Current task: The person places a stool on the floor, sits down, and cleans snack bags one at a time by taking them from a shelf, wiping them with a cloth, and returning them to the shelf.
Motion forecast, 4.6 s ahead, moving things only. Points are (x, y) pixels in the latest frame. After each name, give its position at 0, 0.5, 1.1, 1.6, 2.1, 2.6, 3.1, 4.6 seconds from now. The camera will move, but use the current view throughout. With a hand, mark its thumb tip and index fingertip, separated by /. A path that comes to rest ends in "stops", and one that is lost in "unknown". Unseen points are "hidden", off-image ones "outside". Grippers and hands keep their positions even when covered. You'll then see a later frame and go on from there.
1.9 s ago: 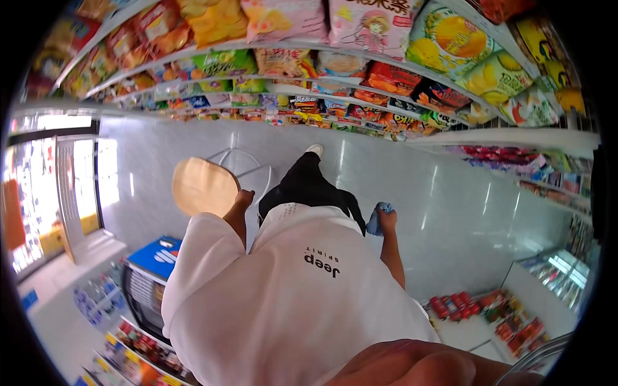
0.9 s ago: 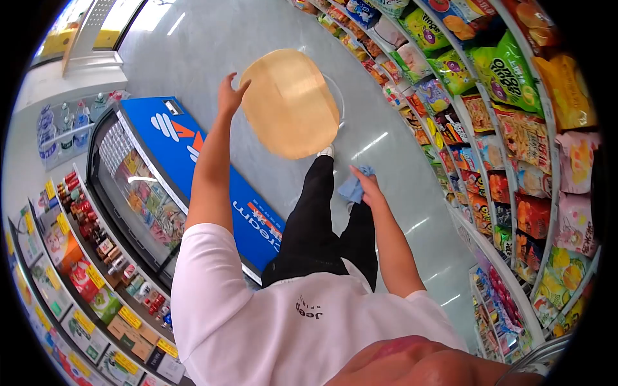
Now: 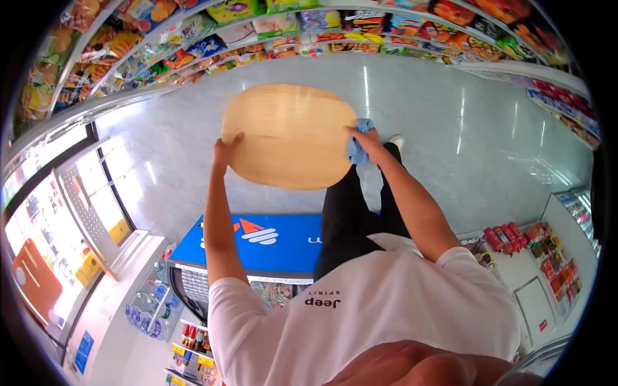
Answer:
wooden-seat stool with metal legs: (289, 136) (383, 114) (403, 121) (406, 125) (413, 126) (413, 125) (408, 139) (433, 108)
blue cleaning cloth: (360, 142) (437, 141) (449, 126) (449, 128) (438, 119) (447, 116) (446, 133) (436, 115)
left hand: (242, 133)/(234, 138) (334, 100)/(312, 96) (363, 122)/(350, 122) (364, 131)/(351, 130) (394, 140)/(386, 119) (366, 118)/(344, 119) (365, 129)/(345, 127) (400, 111)/(396, 101)
right hand: (345, 129)/(353, 131) (430, 124)/(434, 129) (439, 116)/(442, 116) (439, 119)/(444, 119) (439, 122)/(442, 104) (438, 108)/(442, 110) (436, 124)/(440, 123) (437, 125)/(437, 106)

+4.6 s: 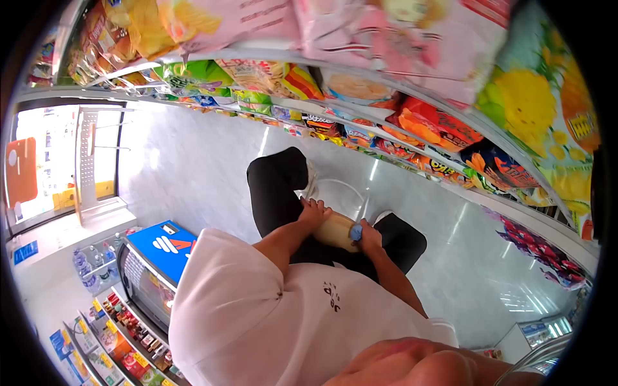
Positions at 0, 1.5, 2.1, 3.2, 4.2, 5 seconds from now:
wooden-seat stool with metal legs: (335, 229) (334, 231) hidden (325, 221) stops
blue cleaning cloth: (355, 233) (413, 281) (403, 265) (384, 245) (377, 211) (382, 195)
left hand: (322, 218)/(325, 207) (277, 220)/(273, 212) (283, 213)/(281, 215) (279, 220)/(280, 214) (310, 186)/(289, 150) (323, 166)/(307, 139)
right hand: (352, 242)/(361, 225) (425, 272)/(436, 270) (413, 254)/(423, 252) (392, 233)/(402, 228) (367, 208)/(387, 195) (371, 200)/(392, 190)

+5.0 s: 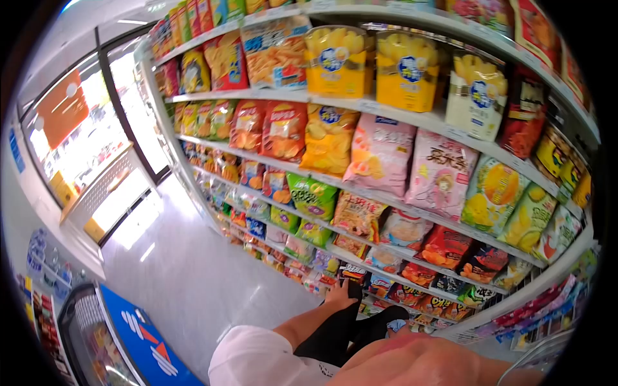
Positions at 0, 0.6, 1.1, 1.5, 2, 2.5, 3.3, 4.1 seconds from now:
blue cleaning cloth: (396, 325) (403, 332) (403, 331) (401, 332) (402, 335) (406, 336) hidden (426, 336)
pink illustrated rice-crisp snack bag: hidden outside outside outside outside (401, 244) (368, 316) (396, 317)
left hand: (356, 299)/(347, 278) outside outside outside outside (362, 292)/(371, 256) (345, 363)/(334, 331) (384, 331)/(391, 319)
right hand: (388, 329)/(403, 321) (397, 332)/(414, 324) (396, 332)/(411, 327) (396, 331)/(412, 324) (397, 332)/(414, 326) (400, 326)/(415, 319) (403, 327)/(417, 320) (419, 331)/(430, 330)

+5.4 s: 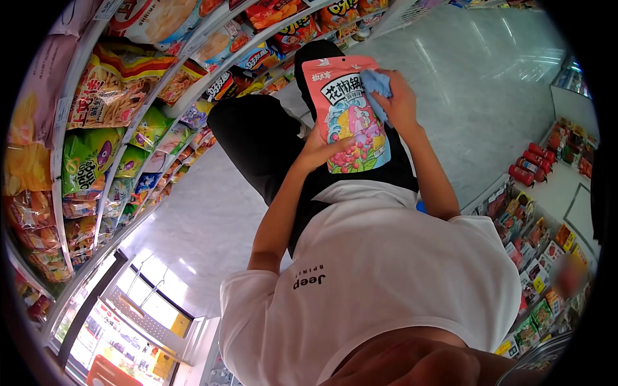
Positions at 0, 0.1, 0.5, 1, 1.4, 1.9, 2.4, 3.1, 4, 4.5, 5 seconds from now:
blue cleaning cloth: (376, 91) (382, 76) (379, 68) (333, 76) (328, 82) (347, 102) (342, 153) (333, 184) (357, 98) (364, 158) (377, 106)
left hand: (354, 140)/(342, 109) (354, 141)/(343, 110) (358, 140)/(345, 109) (360, 142)/(349, 112) (360, 143)/(348, 109) (355, 141)/(344, 106) (298, 113)/(334, 105) (323, 113)/(337, 109) (322, 114)/(334, 111) (335, 118)/(334, 108) (356, 135)/(343, 110)
right hand: (372, 90)/(377, 73) (377, 73)/(384, 60) (372, 63)/(380, 52) (329, 81)/(333, 62) (328, 87)/(322, 65) (346, 110)/(340, 87) (352, 157)/(335, 139) (346, 179)/(330, 174) (352, 98)/(355, 81) (365, 162)/(362, 144) (371, 108)/(376, 90)

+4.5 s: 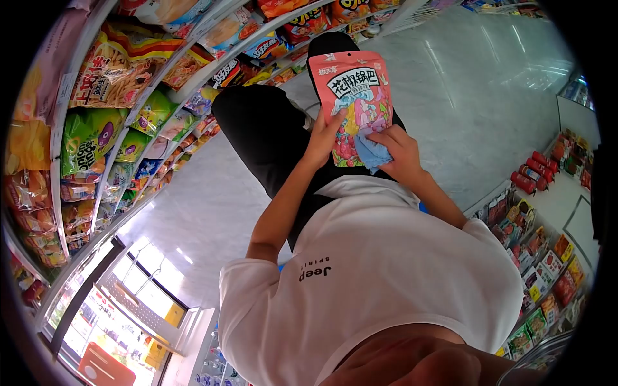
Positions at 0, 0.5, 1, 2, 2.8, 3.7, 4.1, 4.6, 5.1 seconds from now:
blue cleaning cloth: (371, 151) (386, 100) (377, 73) (386, 98) (371, 67) (352, 105) (334, 96) (349, 137) (354, 175)
left hand: (343, 109)/(342, 100) (363, 127)/(351, 101) (359, 122)/(350, 103) (355, 119)/(342, 99) (369, 132)/(358, 103) (364, 132)/(358, 104) (365, 133)/(357, 103) (325, 104)/(349, 105) (346, 116)/(349, 107)
right hand: (371, 155)/(369, 136) (380, 101)/(385, 84) (371, 70)/(377, 60) (381, 94)/(384, 83) (365, 71)/(372, 55) (355, 106)/(346, 84) (339, 96)/(330, 76) (362, 142)/(347, 128) (366, 175)/(351, 164)

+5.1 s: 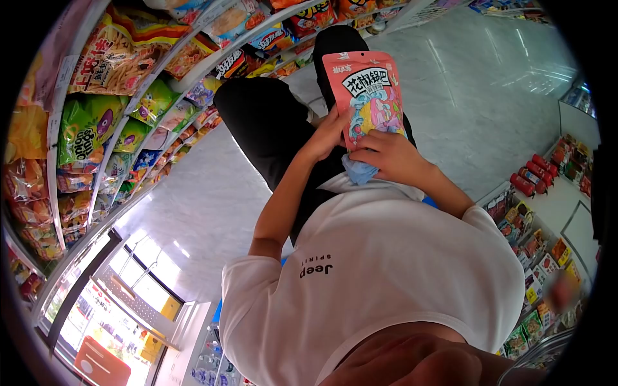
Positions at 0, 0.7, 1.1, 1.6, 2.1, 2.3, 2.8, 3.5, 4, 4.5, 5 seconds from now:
blue cleaning cloth: (359, 169) (371, 67) (373, 98) (388, 144) (399, 108) (392, 76) (387, 68) (409, 128) (422, 104) (412, 119) (416, 132)
pink illustrated rice-crisp snack bag: (367, 106) (367, 108) (366, 110) (364, 107) (366, 106) (366, 106) (367, 108) (366, 106) (364, 103) (384, 95) (378, 101)
left hand: (352, 109)/(355, 100) (357, 112)/(355, 103) (355, 112)/(354, 102) (364, 121)/(357, 101) (372, 135)/(359, 102) (371, 132)/(361, 102) (371, 132)/(359, 102) (369, 131)/(358, 101) (367, 128)/(353, 101) (367, 132)/(366, 94) (367, 118)/(335, 86)
right hand: (371, 169)/(357, 157) (368, 70)/(376, 57) (376, 103)/(375, 81) (385, 150)/(385, 130) (398, 106)/(400, 93) (388, 73)/(392, 69) (384, 66)/(392, 62) (407, 120)/(408, 111) (420, 92)/(416, 86) (414, 100)/(404, 91) (403, 103)/(382, 100)

